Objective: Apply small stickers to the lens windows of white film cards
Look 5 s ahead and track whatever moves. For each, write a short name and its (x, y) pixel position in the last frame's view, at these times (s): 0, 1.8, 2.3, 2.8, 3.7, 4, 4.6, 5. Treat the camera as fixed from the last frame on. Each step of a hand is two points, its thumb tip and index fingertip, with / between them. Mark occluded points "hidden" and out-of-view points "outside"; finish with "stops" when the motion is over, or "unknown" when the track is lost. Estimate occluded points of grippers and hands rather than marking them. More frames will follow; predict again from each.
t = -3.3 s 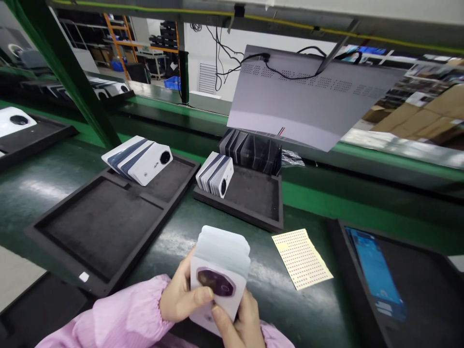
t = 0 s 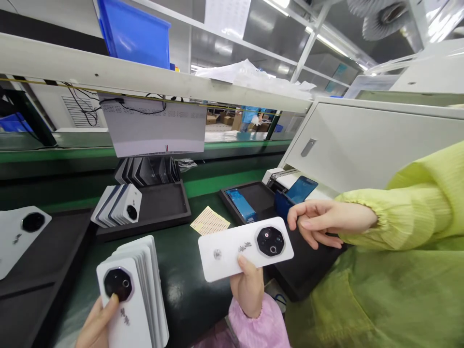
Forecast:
stack of white film cards with blue backs: (134, 300) (157, 337) (122, 335) (109, 331) (126, 302) (130, 303) (131, 303) (133, 298)
white film card with dark lens window: (245, 248) hidden (262, 227) stops
left hand: (123, 293)/(126, 272) (145, 298)/(161, 288) (113, 311)/(130, 289) (102, 328)/(134, 287) (106, 329)/(139, 300) (110, 336)/(131, 315) (113, 333)/(140, 295) (122, 318)/(140, 286)

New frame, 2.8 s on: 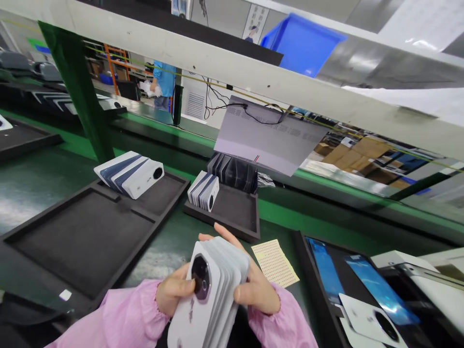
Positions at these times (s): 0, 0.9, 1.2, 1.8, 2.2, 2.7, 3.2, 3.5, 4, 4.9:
stack of white film cards with blue backs: (207, 295) (222, 281) (223, 284) (224, 285) (223, 280) (221, 286) (216, 285) (214, 284) (209, 280) (199, 262)
white film card with dark lens window: hidden hidden hidden hidden hidden hidden hidden hidden (284, 223) (294, 290)
left hand: (198, 284)/(220, 268) (198, 286)/(220, 282) (196, 293)/(210, 289) (205, 297)/(225, 281) (211, 289)/(226, 272) (212, 284)/(222, 268) (215, 271)/(218, 251) (215, 269)/(217, 249) (202, 265)/(209, 254) (188, 247)/(193, 237)
right hand: (238, 296)/(220, 227) (249, 264)/(229, 232) (251, 263)/(231, 232) (250, 257)/(249, 268) (249, 246)/(243, 254) (248, 244)/(245, 244) (240, 236)/(239, 242) (237, 236)/(237, 242) (313, 216)/(313, 219) (291, 251)/(286, 249)

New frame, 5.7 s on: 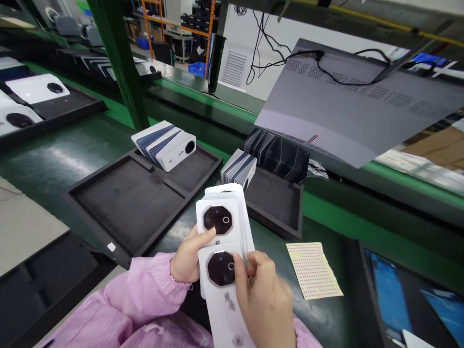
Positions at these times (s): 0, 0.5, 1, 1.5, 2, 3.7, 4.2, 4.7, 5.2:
stack of white film cards with blue backs: (225, 232) (225, 227) (240, 245) (240, 247) (241, 246) hidden hidden (274, 254) (250, 281)
white film card with dark lens window: (227, 298) (228, 302) (222, 319) (222, 322) (221, 321) hidden hidden (279, 264) (279, 269)
left hand: (218, 228)/(224, 213) (230, 243)/(227, 219) (240, 257)/(240, 230) stops
right hand: (239, 260)/(246, 257) (243, 289)/(252, 273) (236, 309)/(253, 283) (236, 313)/(255, 284) (235, 314)/(254, 283) unknown

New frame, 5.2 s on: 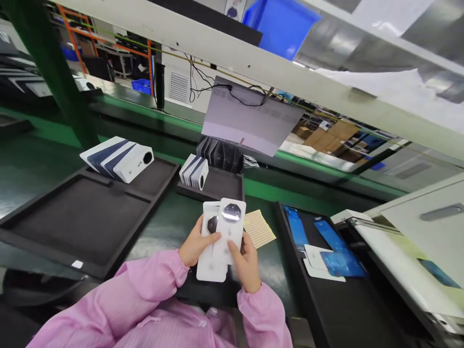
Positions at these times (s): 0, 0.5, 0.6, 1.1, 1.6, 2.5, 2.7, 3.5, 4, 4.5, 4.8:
stack of white film cards with blue backs: (212, 244) (207, 244) (209, 242) (207, 238) (213, 231) (226, 183) (222, 182) (217, 181) (211, 180) (221, 185) (222, 186)
white film card with dark lens window: (231, 231) (223, 250) (215, 248) (212, 240) (217, 232) (231, 182) (226, 181) (221, 180) (213, 179) (225, 184) (229, 190)
left hand: (221, 232)/(214, 215) (213, 226)/(211, 216) (216, 231)/(211, 217) (213, 222)/(210, 219) (215, 210)/(215, 210) (227, 160)/(229, 159) (221, 157)/(223, 155) (214, 156)/(214, 154) (212, 156)/(211, 148) (231, 169)/(227, 153) (233, 177)/(224, 153)
right hand: (231, 241)/(234, 231) (229, 258)/(233, 250) (221, 257)/(225, 251) (241, 264)/(240, 255) (227, 255)/(236, 237) (232, 244)/(248, 213) (227, 246)/(243, 214) (220, 256)/(218, 232) (214, 197)/(221, 175) (225, 193)/(217, 195) (229, 200)/(217, 197)

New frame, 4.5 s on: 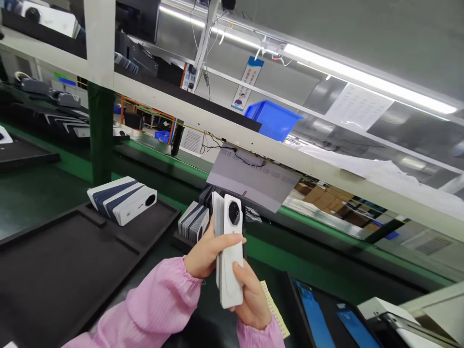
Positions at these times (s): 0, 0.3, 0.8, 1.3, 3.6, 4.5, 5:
stack of white film cards with blue backs: (228, 249) (229, 252) (223, 251) (217, 249) (209, 313) (213, 310) (207, 313)
white film card with dark lens window: (233, 249) (237, 259) hidden hidden hidden hidden hidden
left hand: (241, 234)/(237, 213) (243, 247)/(234, 214) (237, 249)/(230, 212) unknown
right hand: (232, 262)/(221, 260) (237, 272)/(222, 264) (225, 280)/(213, 283) (224, 276)/(215, 269) (209, 343)/(191, 338) (233, 306)/(231, 295) (220, 313)/(219, 302)

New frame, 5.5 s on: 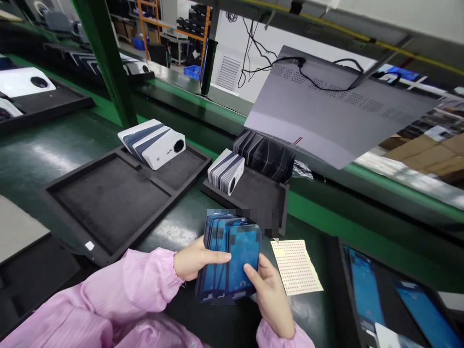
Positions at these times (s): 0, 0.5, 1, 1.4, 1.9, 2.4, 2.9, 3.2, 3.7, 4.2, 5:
stack of white film cards with blue backs: (229, 257) (230, 257) (230, 260) (230, 260) (231, 260) (233, 259) (238, 259) (238, 260) (241, 261) (247, 261) (235, 264)
left hand: (230, 259)/(237, 240) (230, 259)/(237, 239) (228, 256)/(236, 238) (228, 257)/(236, 240) (227, 246)/(235, 235) (226, 240)/(232, 235) (223, 237)/(230, 233) (227, 241)/(230, 231) (223, 233)/(226, 228) (220, 227)/(229, 227) (237, 282)/(223, 223)
right hand: (249, 262)/(246, 249) (251, 264)/(248, 249) (253, 264)/(250, 249) (254, 269)/(252, 249) (253, 267)/(251, 247) (254, 266)/(253, 248) (260, 269)/(257, 255) (256, 272)/(252, 253) (263, 274)/(257, 258) (266, 274)/(260, 263) (221, 257)/(222, 249)

